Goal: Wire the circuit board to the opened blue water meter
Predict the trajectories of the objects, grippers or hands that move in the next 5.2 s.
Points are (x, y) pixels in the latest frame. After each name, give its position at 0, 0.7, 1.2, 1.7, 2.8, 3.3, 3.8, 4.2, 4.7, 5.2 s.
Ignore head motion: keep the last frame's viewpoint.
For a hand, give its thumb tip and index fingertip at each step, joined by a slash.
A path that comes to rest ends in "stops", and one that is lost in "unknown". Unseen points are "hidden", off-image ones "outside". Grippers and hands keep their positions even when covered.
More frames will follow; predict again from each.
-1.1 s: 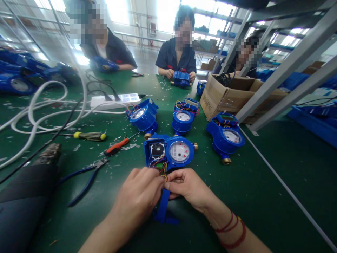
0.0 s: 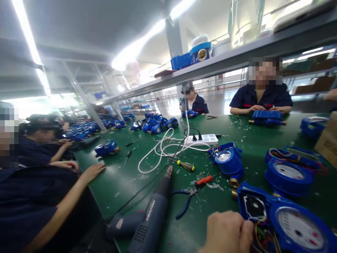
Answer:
bundle of thin colored wires: (262, 239) (270, 243) (277, 246) (279, 249) outside outside outside outside outside outside

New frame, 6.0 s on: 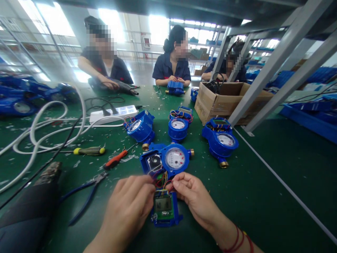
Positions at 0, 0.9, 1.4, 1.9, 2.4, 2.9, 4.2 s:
left hand: (152, 192)/(155, 192) (144, 183)/(142, 183) (154, 189)/(155, 184) (157, 194)/(158, 196) (159, 192)/(159, 196) (158, 193)/(160, 191) (152, 198)/(150, 202)
right hand: (174, 181)/(174, 183) (165, 190)/(166, 191) (172, 181)/(171, 184) (165, 191)/(164, 190) (164, 189)/(165, 190) (165, 189)/(165, 190) (171, 179)/(171, 182)

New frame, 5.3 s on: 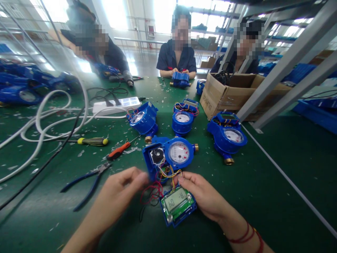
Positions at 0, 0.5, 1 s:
LCD circuit board in blue cover: (178, 204) (173, 205) (171, 200)
left hand: (146, 177)/(141, 191) (161, 187)/(169, 171) (152, 180)/(156, 176)
right hand: (176, 177)/(173, 185) (174, 181)/(166, 192) (172, 196)/(173, 184)

